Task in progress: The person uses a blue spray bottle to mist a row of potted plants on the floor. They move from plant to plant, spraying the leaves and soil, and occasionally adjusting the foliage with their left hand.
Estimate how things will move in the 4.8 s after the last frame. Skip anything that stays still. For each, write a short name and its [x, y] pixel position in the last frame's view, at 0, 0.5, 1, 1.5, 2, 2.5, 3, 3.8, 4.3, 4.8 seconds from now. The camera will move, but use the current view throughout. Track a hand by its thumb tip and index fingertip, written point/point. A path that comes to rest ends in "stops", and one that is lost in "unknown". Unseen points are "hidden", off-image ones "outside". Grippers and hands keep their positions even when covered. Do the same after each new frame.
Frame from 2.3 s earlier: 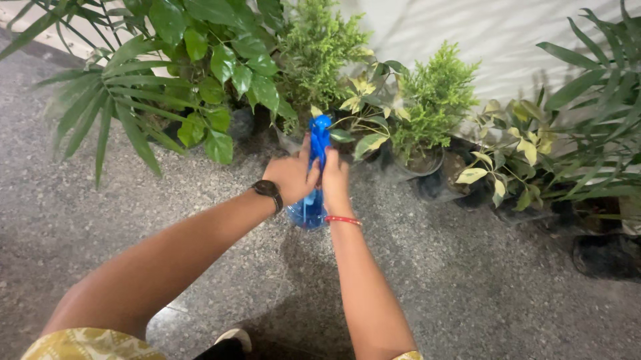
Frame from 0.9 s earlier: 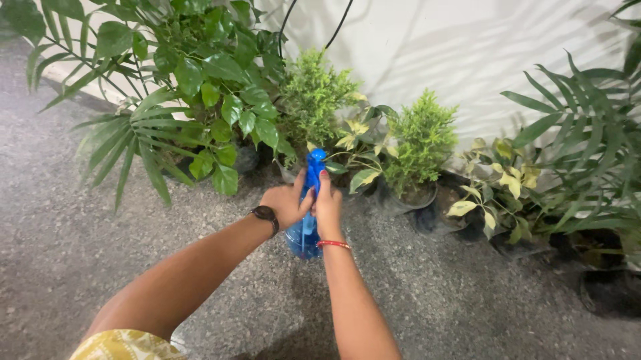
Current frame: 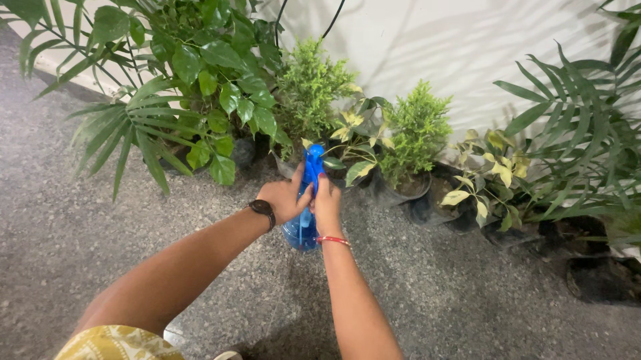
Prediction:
blue spray bottle: [307, 201] [307, 203] [306, 202] [305, 202] [306, 202] [252, 180] stops
left hand: [310, 190]/[298, 160] [310, 190]/[298, 160] [308, 189]/[298, 160] [309, 188]/[298, 159] [311, 197]/[297, 201] [203, 38]/[252, 40] [187, 58]/[215, 49] [153, 57]/[211, 68] [152, 62]/[213, 66] [152, 60]/[216, 64]
right hand: [324, 173]/[310, 189] [322, 173]/[308, 190] [322, 173]/[308, 189] [322, 172]/[308, 189] [320, 178]/[309, 202] [265, 150]/[257, 176] [264, 150]/[257, 170] [251, 147]/[247, 166] [261, 145]/[255, 164] [258, 141]/[254, 162]

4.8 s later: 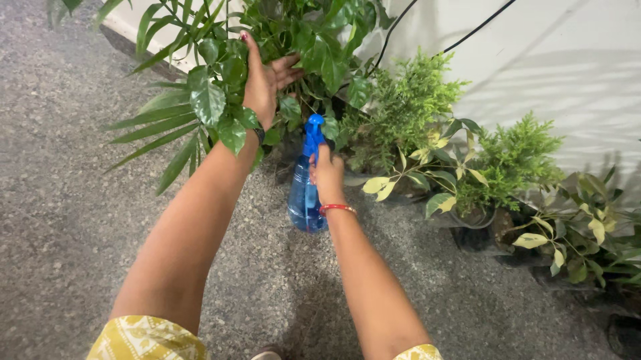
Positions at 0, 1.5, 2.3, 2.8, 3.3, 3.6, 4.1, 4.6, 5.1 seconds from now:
blue spray bottle: [309, 177] [305, 174] [311, 177] [315, 179] [295, 212] [253, 207] [247, 190] [247, 186] [252, 182]
left hand: [244, 41]/[296, 52] [247, 42]/[296, 55] [249, 46]/[293, 54] [292, 84]/[302, 74] [152, 13]/outside [269, 76]/[256, 89] [271, 20]/[289, 36] [268, 22]/[285, 26] [263, 31]/[284, 33]
right hand: [323, 140]/[313, 161] [318, 139]/[308, 162] [328, 142]/[317, 161] [337, 146]/[323, 167] [309, 202]/[301, 220] [257, 175]/[254, 201] [251, 143]/[248, 172] [250, 137]/[249, 166] [256, 134]/[254, 160]

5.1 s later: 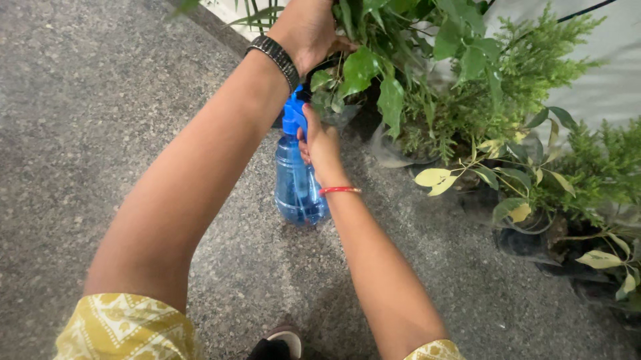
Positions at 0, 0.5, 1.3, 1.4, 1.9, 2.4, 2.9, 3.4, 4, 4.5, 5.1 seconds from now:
blue spray bottle: [298, 162] [298, 161] [302, 181] [308, 183] [389, 215] [518, 264] [550, 278] [625, 298] [604, 302] [595, 306] outside
left hand: outside outside outside [343, 2]/[364, 6] [543, 272]/[574, 189] [505, 280]/[502, 219] [513, 304]/[528, 243] [568, 315]/[581, 267] [533, 291]/[575, 266] [558, 317]/[566, 275] outside/[624, 349]
right hand: [307, 108]/[301, 138] [308, 109]/[303, 139] [309, 120]/[302, 149] [318, 126]/[311, 154] [430, 223]/[413, 225] [549, 266]/[516, 274] [598, 279]/[562, 283] outside/[637, 325] outside outside/[621, 332] outside

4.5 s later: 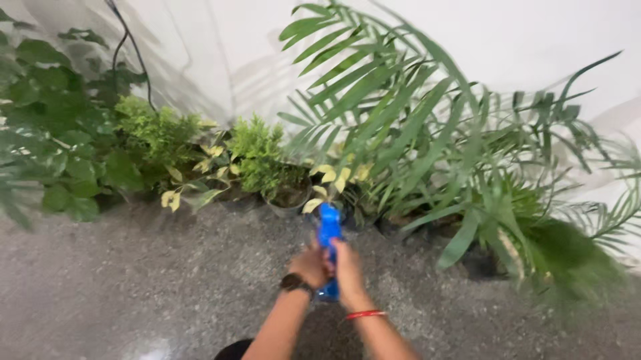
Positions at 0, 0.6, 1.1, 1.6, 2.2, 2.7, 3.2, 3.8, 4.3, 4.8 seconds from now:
blue spray bottle: [329, 250] [393, 278] [467, 318] [488, 335] [488, 322] [476, 310] [474, 310] [483, 310] [475, 309] [477, 311]
left hand: [332, 270]/[325, 237] [392, 306]/[382, 269] [449, 333]/[445, 298] [468, 302]/[456, 291] [480, 278]/[476, 264] [470, 257]/[455, 240] [484, 276]/[479, 247] [474, 298]/[496, 246] [465, 296]/[494, 250] [464, 295]/[487, 248]
right hand: [334, 244]/[328, 260] [403, 272]/[392, 288] [492, 305]/[477, 325] [501, 308]/[484, 325] [508, 304]/[489, 316] [493, 295]/[476, 307] [499, 289]/[486, 301] [508, 287]/[495, 302] [501, 288]/[487, 304] [504, 291]/[491, 307]

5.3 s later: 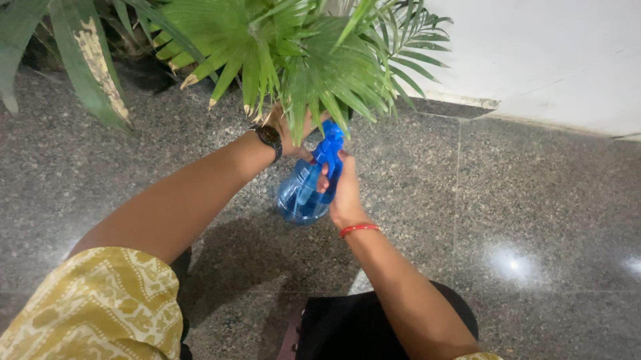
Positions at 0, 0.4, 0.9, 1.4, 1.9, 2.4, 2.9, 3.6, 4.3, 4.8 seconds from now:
blue spray bottle: [311, 177] [312, 175] [300, 178] [274, 159] [288, 151] [282, 148] [273, 143] [280, 145] stops
left hand: [307, 163]/[333, 105] [304, 162]/[331, 105] [322, 103]/[321, 78] [313, 1]/[348, 17] [365, 65]/[372, 56] [356, 78]/[352, 66] [333, 79]/[331, 69] [331, 20]/[350, 31] [326, 38]/[337, 38] [309, 42]/[326, 53]
right hand: [342, 152]/[328, 170] [340, 151]/[325, 170] [331, 151]/[313, 172] [305, 123]/[290, 140] [320, 118]/[308, 137] [313, 117]/[303, 132] [301, 113]/[289, 129] [304, 117]/[289, 139] [302, 120]/[291, 138] [298, 120]/[288, 138]

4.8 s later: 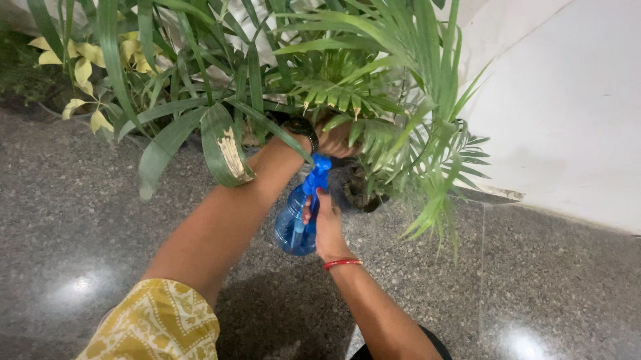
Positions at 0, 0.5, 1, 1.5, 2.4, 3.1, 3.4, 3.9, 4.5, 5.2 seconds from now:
blue spray bottle: [302, 208] [305, 211] [308, 221] [296, 239] [246, 211] [246, 197] [247, 200] [239, 198] [244, 206] [255, 214]
left hand: [334, 116]/[349, 126] [353, 138]/[364, 135] [337, 158]/[347, 144] [309, 207]/[316, 192] [262, 182]/[266, 169] [258, 62]/[294, 44] [251, 69]/[268, 41] [254, 74]/[274, 52] [253, 71]/[270, 48] [280, 88]/[289, 87]
right hand: [320, 188]/[309, 204] [328, 192]/[313, 210] [325, 196]/[313, 210] [301, 201]/[291, 222] [277, 181]/[259, 193] [282, 164]/[266, 182] [277, 164]/[262, 186] [267, 156]/[252, 177] [278, 170]/[261, 191] [280, 176]/[265, 196]

